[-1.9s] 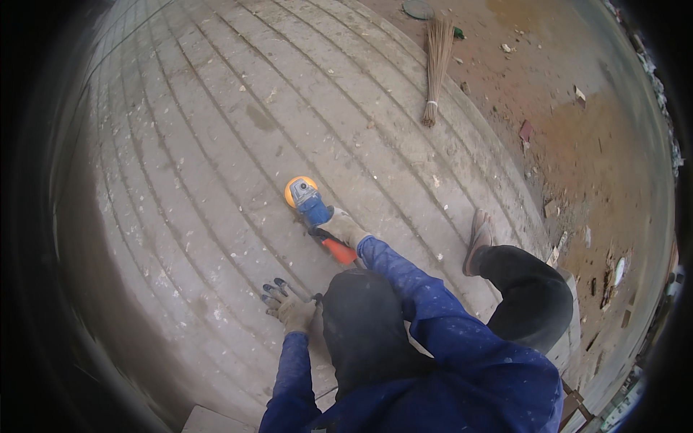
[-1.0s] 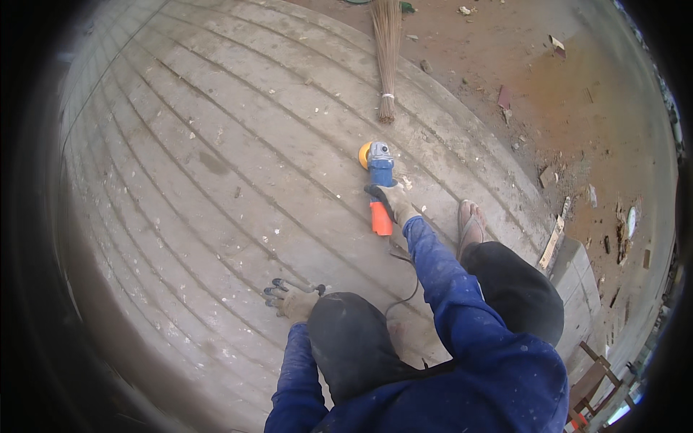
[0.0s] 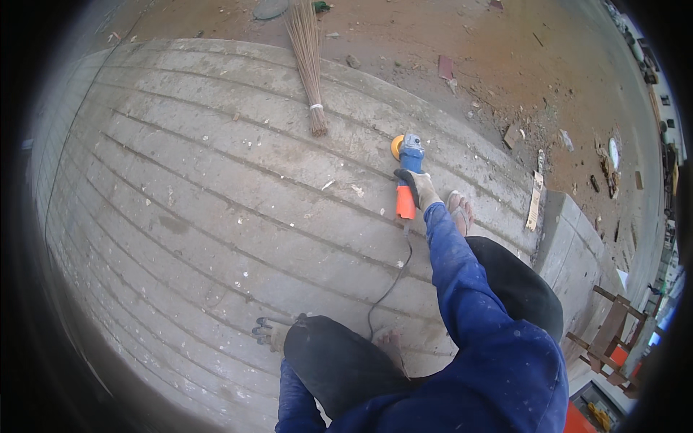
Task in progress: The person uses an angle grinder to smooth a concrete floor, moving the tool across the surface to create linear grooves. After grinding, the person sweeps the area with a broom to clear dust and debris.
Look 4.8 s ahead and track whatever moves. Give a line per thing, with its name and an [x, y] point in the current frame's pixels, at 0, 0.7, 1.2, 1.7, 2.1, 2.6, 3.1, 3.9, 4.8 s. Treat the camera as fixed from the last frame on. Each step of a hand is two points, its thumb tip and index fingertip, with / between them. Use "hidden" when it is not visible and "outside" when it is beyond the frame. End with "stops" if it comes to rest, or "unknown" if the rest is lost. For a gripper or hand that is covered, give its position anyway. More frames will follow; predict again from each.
blue and orange angle grinder: [409, 170] [426, 144] [472, 168] [386, 164] [464, 189] [399, 193] [503, 214] [461, 170] [369, 187]
left hand: [293, 320]/[254, 323] [286, 323]/[244, 322] [288, 324]/[245, 324] [287, 322]/[244, 322] [298, 315]/[252, 318] [287, 315]/[243, 316] [315, 287]/[276, 271] [332, 291]/[290, 272] [339, 288]/[297, 269]
right hand: [396, 170]/[400, 177] [414, 144]/[417, 150] [463, 162]/[462, 163] [376, 167]/[381, 171] [452, 181]/[450, 186] [390, 202]/[397, 204] [497, 207]/[494, 211] [452, 170]/[452, 176] [362, 199]/[370, 201]

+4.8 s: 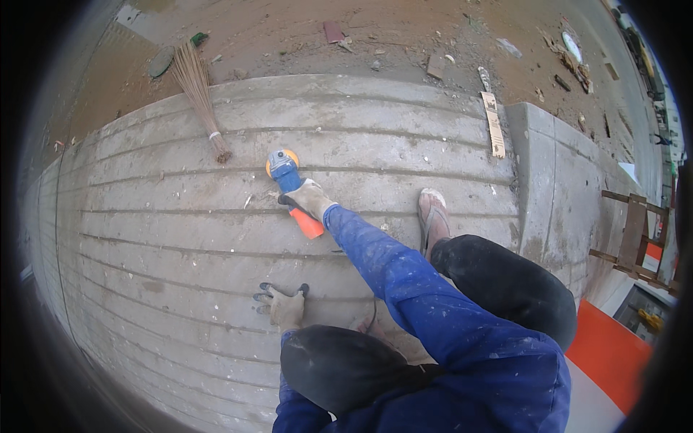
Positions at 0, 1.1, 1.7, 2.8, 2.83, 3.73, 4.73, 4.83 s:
blue and orange angle grinder: [290, 186] [241, 253] [312, 191] [243, 256] [249, 244] [245, 389] outside outside
left hand: [305, 291]/[261, 286] [313, 336]/[274, 345] [313, 333]/[275, 344] [316, 328]/[283, 337] [317, 329]/[283, 338] outside/[353, 423] outside outside
right hand: [286, 201]/[299, 198] [240, 270]/[250, 262] [300, 203]/[310, 200] [243, 276]/[248, 264] [249, 260]/[253, 250] [273, 407]/[280, 380] outside outside

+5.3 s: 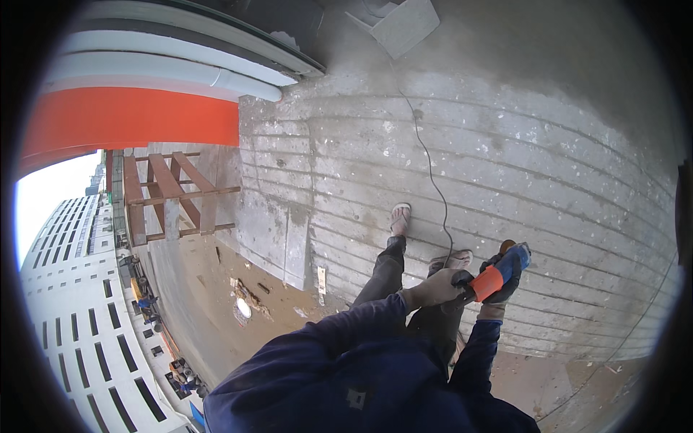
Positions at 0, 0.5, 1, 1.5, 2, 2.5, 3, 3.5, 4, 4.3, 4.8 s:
blue and orange angle grinder: [500, 273] [484, 231] [457, 160] [424, 105] [458, 89] [455, 54] [457, 65] stops
left hand: [460, 292]/[473, 281] [467, 268]/[469, 249] [454, 220]/[450, 207] [438, 174]/[416, 149] [468, 140]/[473, 147] [465, 87]/[456, 88] [466, 100]/[450, 96] [462, 274]/[457, 284] [463, 339]/[466, 345] [471, 345]/[475, 348] [449, 321]/[457, 324]
right hand: [521, 264]/[505, 255] [503, 227]/[489, 227] [476, 190]/[465, 191] [447, 135]/[443, 145] [482, 120]/[468, 128] [464, 196]/[476, 192] [467, 196]/[478, 188] [493, 215]/[498, 198] [487, 235]/[489, 217] [501, 278]/[500, 262] [511, 290]/[508, 275]

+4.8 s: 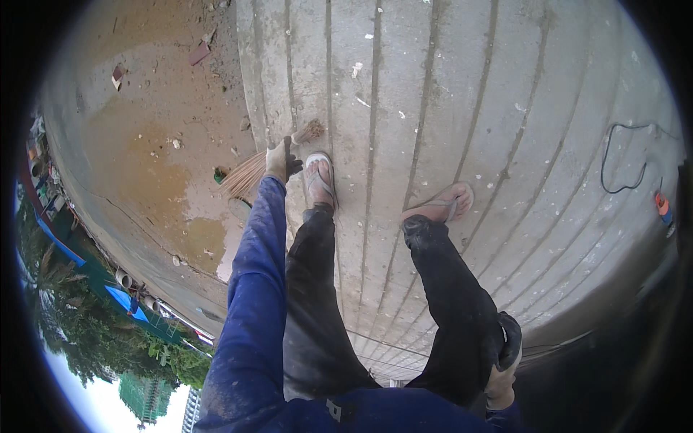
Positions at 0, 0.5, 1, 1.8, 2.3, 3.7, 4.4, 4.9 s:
brown stick broom: [258, 165] [247, 202] [498, 220] [337, 176] [577, 339] hidden hidden hidden
left hand: [291, 137]/[288, 147] [279, 214]/[287, 210] [350, 369]/[359, 340] [211, 279]/[213, 271] [202, 288]/[203, 284] [162, 196]/[170, 185] [131, 115]/[145, 112] [170, 68]/[187, 63]
right hand: [481, 344]/[500, 320] [431, 325]/[456, 310] [356, 361]/[369, 330] [336, 263]/[362, 235] [521, 301]/[517, 286] [631, 138]/[632, 135] [620, 51]/[615, 65] outside

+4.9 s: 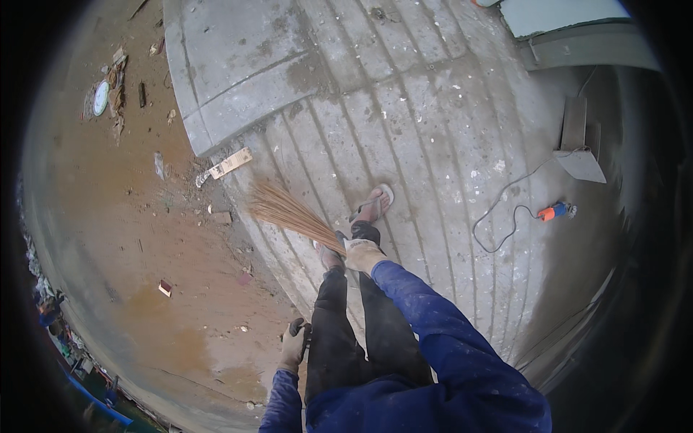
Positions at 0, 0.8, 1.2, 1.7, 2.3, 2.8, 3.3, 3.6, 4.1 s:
brown stick broom: [305, 221] [427, 158] [451, 108] [415, 85] [332, 135] [419, 138] [354, 125] [291, 189] [290, 170]
left hand: [303, 328]/[300, 321] [286, 291]/[283, 285] [268, 263]/[266, 258] [231, 248]/[231, 245] [255, 277]/[255, 275] [261, 277]/[262, 276] [269, 265]/[267, 258] [272, 265]/[269, 260] [308, 239]/[304, 228]
right hand: [357, 259]/[356, 245] [442, 252]/[458, 226] [443, 171]/[454, 160] [423, 140]/[430, 141] [354, 193]/[361, 185] [370, 210]/[388, 205] [372, 231]/[389, 206] [324, 237]/[333, 228] [315, 270]/[319, 248]

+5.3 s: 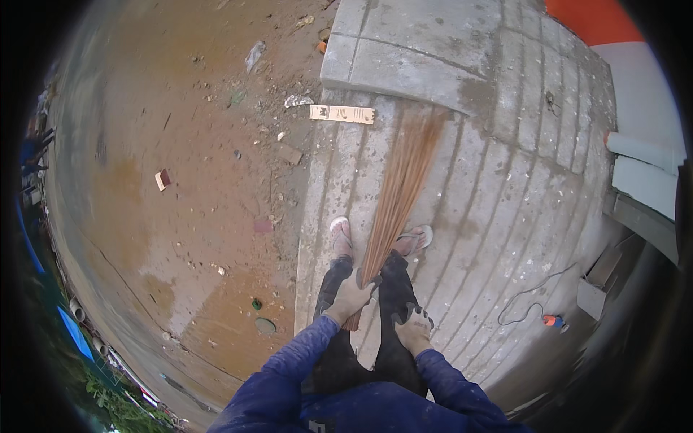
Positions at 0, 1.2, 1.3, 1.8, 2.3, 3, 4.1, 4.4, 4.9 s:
brown stick broom: [393, 211] [386, 209] [345, 195] [336, 224] [363, 228] [348, 252] [333, 118] [348, 89] [354, 59]
left hand: [368, 275]/[360, 263] [363, 256]/[361, 255] [343, 232]/[340, 238] [352, 268]/[354, 276] [375, 274]/[377, 280] [364, 286]/[369, 291] [347, 165]/[337, 172] [358, 160]/[340, 156] [363, 107]/[351, 115]

